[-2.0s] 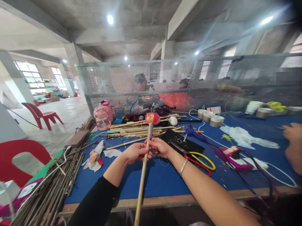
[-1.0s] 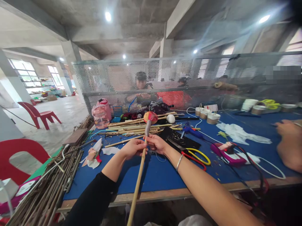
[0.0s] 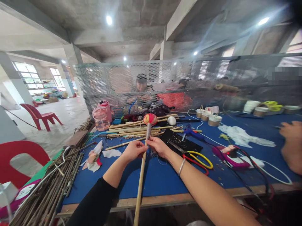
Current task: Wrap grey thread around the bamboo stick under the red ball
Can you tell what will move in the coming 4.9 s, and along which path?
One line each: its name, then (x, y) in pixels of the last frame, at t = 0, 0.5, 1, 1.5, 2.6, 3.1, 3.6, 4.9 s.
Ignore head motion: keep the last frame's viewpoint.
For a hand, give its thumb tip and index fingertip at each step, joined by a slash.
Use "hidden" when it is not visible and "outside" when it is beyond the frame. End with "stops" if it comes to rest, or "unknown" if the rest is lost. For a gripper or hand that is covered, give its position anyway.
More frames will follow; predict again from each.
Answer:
bamboo stick with red and tan ball tip: (144, 158) (144, 157) (143, 156) (144, 154) (142, 156) (119, 154) (120, 155) (121, 151)
ball of grey thread: hidden hidden hidden hidden hidden hidden (168, 145) (149, 134)
left hand: (150, 147)/(144, 149) (151, 149)/(143, 149) (150, 146)/(145, 149) (150, 148)/(144, 150) (151, 146)/(148, 143) (127, 142)/(123, 141) (127, 144)/(124, 144) (124, 138)/(126, 138)

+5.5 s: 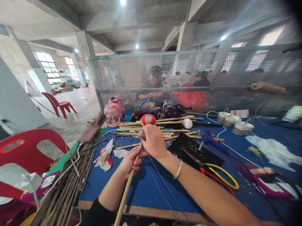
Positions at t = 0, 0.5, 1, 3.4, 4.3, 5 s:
bamboo stick with red and tan ball tip: (134, 164) (128, 161) (129, 159) (129, 148) (128, 153) (148, 177)
ball of grey thread: (142, 135) (201, 143) hidden hidden hidden hidden
left hand: (141, 148)/(141, 148) (134, 145)/(134, 146) (135, 146)/(134, 146) (132, 142)/(132, 144) (133, 143)/(131, 145) (154, 173)/(149, 162)
right hand: (144, 136)/(142, 132) (199, 144)/(189, 139) unknown

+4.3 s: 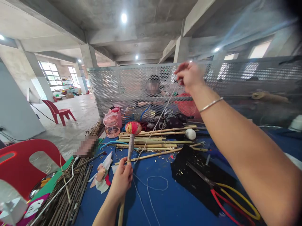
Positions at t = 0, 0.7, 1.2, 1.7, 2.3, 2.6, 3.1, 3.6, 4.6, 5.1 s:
bamboo stick with red and tan ball tip: (127, 171) (152, 209) (152, 213) (146, 195) (156, 192) (153, 194) (129, 190) (147, 185) (152, 169) (152, 172)
left hand: (133, 160)/(131, 160) (159, 207)/(152, 186) (160, 210)/(155, 194) (154, 188)/(149, 179) (157, 176)/(157, 183) (158, 179)/(156, 180) (134, 176)/(134, 172) (155, 174)/(153, 172) (159, 157)/(159, 156) (160, 159)/(158, 162)
right hand: (181, 77)/(176, 72) outside/(160, 213) outside (157, 186)/(158, 190) (160, 175)/(156, 173) (159, 181)/(156, 177) outside (170, 206)/(165, 185) (162, 174)/(159, 156) (159, 159)/(160, 160)

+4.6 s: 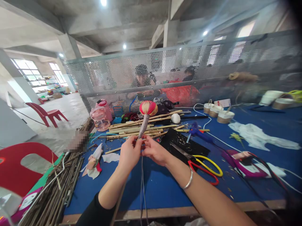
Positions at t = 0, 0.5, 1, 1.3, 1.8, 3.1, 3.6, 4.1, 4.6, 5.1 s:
bamboo stick with red and tan ball tip: (135, 151) (136, 154) (141, 157) (142, 156) (142, 159) (143, 164) (143, 162) (143, 165) (143, 166) (142, 167)
left hand: (141, 140)/(142, 140) (142, 141)/(142, 145) (146, 144)/(139, 145) (146, 145)/(142, 145) (146, 144)/(147, 152) (149, 156)/(144, 155) (149, 155)/(144, 154) (148, 156)/(144, 156) stops
right hand: (143, 154)/(141, 139) (141, 142)/(143, 143) (143, 142)/(139, 141) (144, 142)/(142, 143) (144, 141)/(143, 142) (143, 145)/(147, 149) (142, 144)/(145, 146) (143, 147)/(146, 146) stops

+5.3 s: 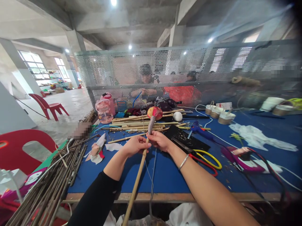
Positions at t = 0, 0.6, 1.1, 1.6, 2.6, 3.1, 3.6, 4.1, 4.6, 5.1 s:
left hand: (153, 146)/(147, 146) (151, 144)/(147, 145) (151, 145)/(148, 146) (150, 143)/(148, 144) (151, 146)/(148, 145) (151, 144)/(147, 144) (149, 137)/(148, 139) (154, 144)/(148, 144) (152, 145)/(148, 146) (151, 143)/(147, 145)
right hand: (147, 136)/(148, 137) (148, 136)/(148, 136) (148, 136)/(147, 136) (148, 135)/(149, 137) (148, 136)/(148, 136) (147, 135)/(150, 137) (151, 129)/(156, 132) (146, 133)/(149, 136) (147, 136)/(149, 139) (146, 137)/(149, 139)

